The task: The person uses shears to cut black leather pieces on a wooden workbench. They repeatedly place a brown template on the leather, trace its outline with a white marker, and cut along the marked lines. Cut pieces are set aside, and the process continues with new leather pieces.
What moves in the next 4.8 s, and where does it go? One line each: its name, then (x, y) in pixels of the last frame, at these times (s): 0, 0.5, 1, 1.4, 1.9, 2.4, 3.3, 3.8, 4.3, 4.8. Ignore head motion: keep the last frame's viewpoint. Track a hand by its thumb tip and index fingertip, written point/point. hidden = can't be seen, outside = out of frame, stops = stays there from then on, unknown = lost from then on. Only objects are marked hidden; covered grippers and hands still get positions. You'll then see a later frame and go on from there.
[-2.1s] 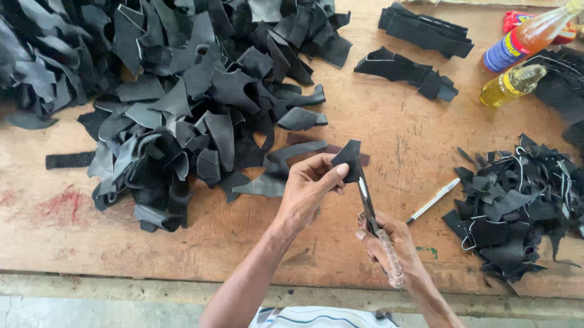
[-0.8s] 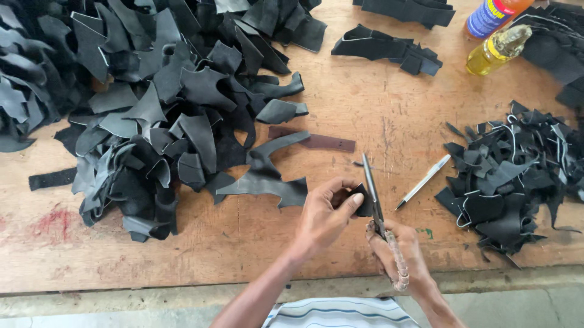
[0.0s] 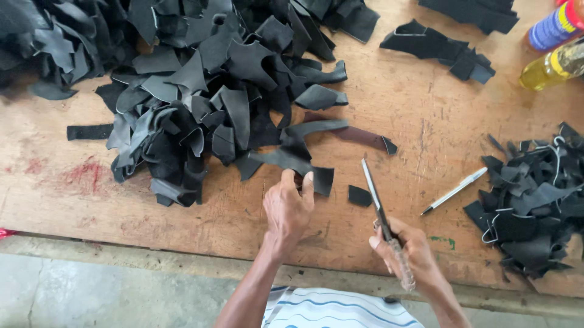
metal shears with wrapped handles: (386, 228) (379, 232) (375, 221) (374, 214) (375, 219) (375, 211) (378, 210) (392, 203) (384, 202) (383, 221)
black leather piece with a long wavy edge: (292, 157) (314, 139) (332, 135) (335, 135) (337, 134) (344, 141) (360, 156) (375, 171) (361, 179) (323, 201)
left hand: (311, 173)/(300, 180) (335, 170)/(321, 146) (345, 181)/(327, 139) (348, 179)/(338, 141) (346, 167)/(343, 144) (356, 174)/(354, 144) (360, 164)/(345, 151) (378, 182)/(379, 154) (361, 192)/(368, 166) (332, 207)/(346, 191)
right hand: (372, 239)/(377, 241) (369, 253)/(385, 254) (362, 239)/(376, 240) (362, 234)/(374, 231) (365, 234)/(372, 242) (365, 224)/(365, 226) (366, 218)/(362, 220) (373, 207)/(370, 208) (364, 206)/(366, 220) (377, 249)/(381, 238)

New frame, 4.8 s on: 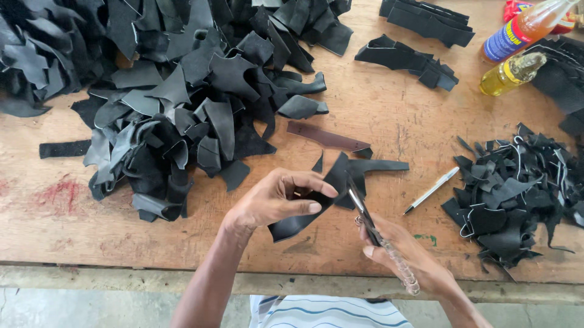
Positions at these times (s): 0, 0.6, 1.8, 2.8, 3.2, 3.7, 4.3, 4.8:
metal shears with wrapped handles: (369, 223) (367, 225) (367, 211) (371, 210) stops
black leather piece with a long wavy edge: (312, 206) (318, 208) (339, 139) (345, 146) stops
left hand: (320, 212)/(332, 196) (313, 205)/(318, 180) (342, 165)/(346, 156) (350, 162)/(354, 159) stops
right hand: (365, 251)/(368, 240) (363, 245)/(368, 248) (355, 231)/(357, 227) (357, 225)/(362, 218) (357, 223)/(359, 220) (358, 223)/(362, 220) (362, 222)/(362, 221) (360, 221)/(359, 223)

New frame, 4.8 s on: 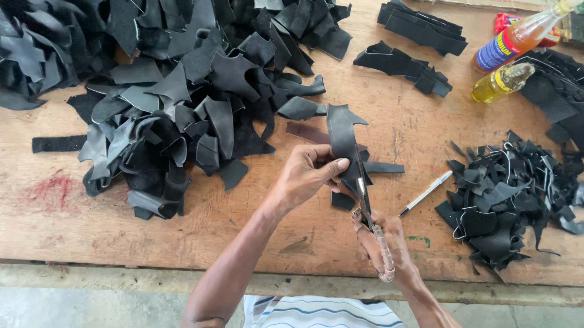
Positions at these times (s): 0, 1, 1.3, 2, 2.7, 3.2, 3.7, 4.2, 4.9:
black leather piece with a long wavy edge: (344, 148) (349, 143) (348, 143) (348, 140) (354, 149) (354, 149) (353, 149) (353, 149) (353, 169)
right hand: (355, 223)/(354, 226) (352, 219)/(353, 217) (353, 219)/(353, 220) (356, 221)/(353, 219) (349, 212)/(351, 212) (354, 214)/(354, 215) (353, 215)/(353, 218) (350, 211)/(346, 215) (350, 210)/(344, 208)

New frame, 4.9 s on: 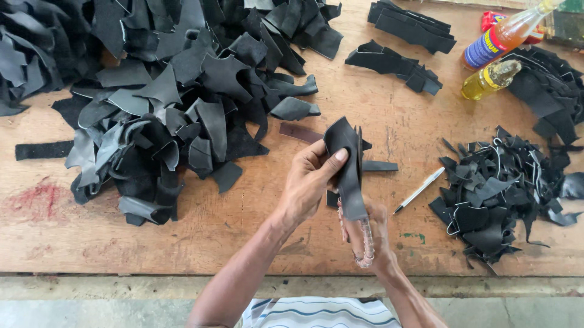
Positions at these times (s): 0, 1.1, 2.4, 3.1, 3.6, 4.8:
metal shears with wrapped handles: (361, 199) (369, 197) (363, 200) (361, 196) (354, 199) (310, 223)
black leather piece with a long wavy edge: (348, 168) (346, 177) (345, 178) (343, 186) (335, 188) (298, 195)
left hand: (344, 152)/(349, 150) (351, 157)/(357, 163) (350, 156)/(360, 156) (347, 154)/(354, 161) (339, 157)/(349, 159) (307, 200)/(308, 186)
right hand: (345, 209)/(339, 207) (356, 212)/(355, 210) (350, 212)/(350, 221) (342, 203)/(333, 202) (337, 207)/(330, 209) (336, 210)/(336, 192)

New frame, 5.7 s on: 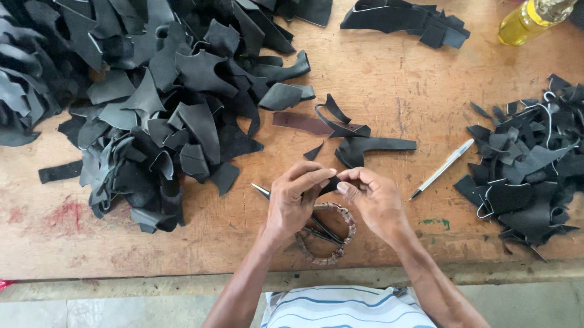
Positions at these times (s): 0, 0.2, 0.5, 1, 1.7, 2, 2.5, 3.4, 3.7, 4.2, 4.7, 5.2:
small black leather tab: (334, 182) (336, 185) (337, 181) (338, 184) (342, 189) (418, 118) (410, 100) (415, 97) stops
black leather piece with a long wavy edge: (318, 187) (311, 186) (302, 185) (288, 183) (298, 182) (348, 106) (367, 80) (372, 76) stops
L-shaped black leather offcut: (362, 148) (362, 148) (362, 148) (362, 148) (362, 148) (362, 148) (362, 148) (362, 148) (362, 148) (353, 146) (364, 165) (381, 143)
thin curved black leather offcut: (339, 128) (339, 128) (339, 128) (339, 128) (339, 128) (339, 128) (339, 128) (339, 128) (339, 128) (343, 126) (333, 115) (328, 117)
small pointed black leather offcut: (336, 109) (336, 109) (336, 109) (336, 109) (336, 109) (336, 109) (336, 109) (336, 109) (336, 109) (336, 109) (331, 88) (339, 97)
left hand: (322, 182)/(331, 168) (325, 194)/(336, 170) (330, 189)/(337, 176) (313, 186)/(317, 157) (320, 184)/(330, 176) (368, 113)/(378, 111) (382, 102)/(402, 83) (359, 176)/(362, 163) (303, 148)/(300, 115) (327, 142)/(334, 123) (332, 121)/(325, 95) (322, 93)/(329, 84)
right hand: (340, 185)/(338, 176) (342, 186)/(350, 173) (343, 178)/(358, 173) (341, 194)/(338, 176) (343, 193)/(345, 183) (418, 124)/(419, 113) (406, 109)/(407, 96) (472, 139)/(479, 125) (390, 164)/(393, 139) (361, 156)/(360, 131) (376, 168)/(379, 149) (392, 155)/(388, 140)

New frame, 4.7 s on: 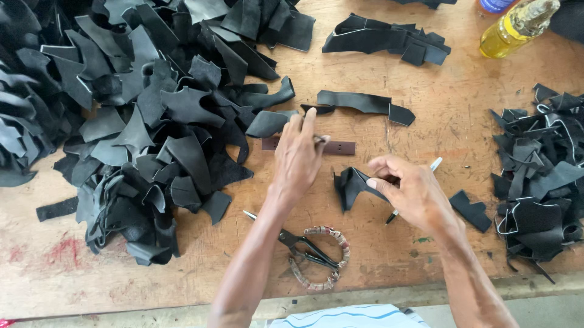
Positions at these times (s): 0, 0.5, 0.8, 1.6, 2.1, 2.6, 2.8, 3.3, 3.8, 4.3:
metal shears with wrapped handles: (295, 243) (295, 243) (295, 243) (295, 243) (295, 243) (307, 246) (304, 254) (347, 252) (459, 189) (453, 193)
L-shaped black leather offcut: (356, 184) (369, 162) (385, 166) (428, 154) (504, 157) hidden hidden hidden hidden hidden
thin curved black leather offcut: (319, 139) (313, 144) (308, 147) (333, 195) hidden hidden hidden hidden hidden hidden
small pointed black leather offcut: (318, 109) (327, 117) (308, 114) (397, 203) hidden hidden hidden hidden hidden hidden
left hand: (324, 138)/(316, 113) (312, 111)/(319, 102) (308, 138)/(307, 134) (381, 199)/(377, 190) (465, 239)/(485, 202) (320, 219)/(317, 206) (309, 226)/(306, 223) (311, 207)/(309, 195) (312, 193)/(308, 173) (248, 174)/(211, 148)
right hand: (371, 183)/(372, 164) (385, 172)/(380, 156) (403, 171)/(399, 159) (443, 168)/(447, 155) (552, 188)/(554, 191) (459, 181)/(473, 162) (374, 217)/(371, 195) (363, 268)/(354, 237) (436, 207)/(424, 182) (282, 161)/(270, 143)

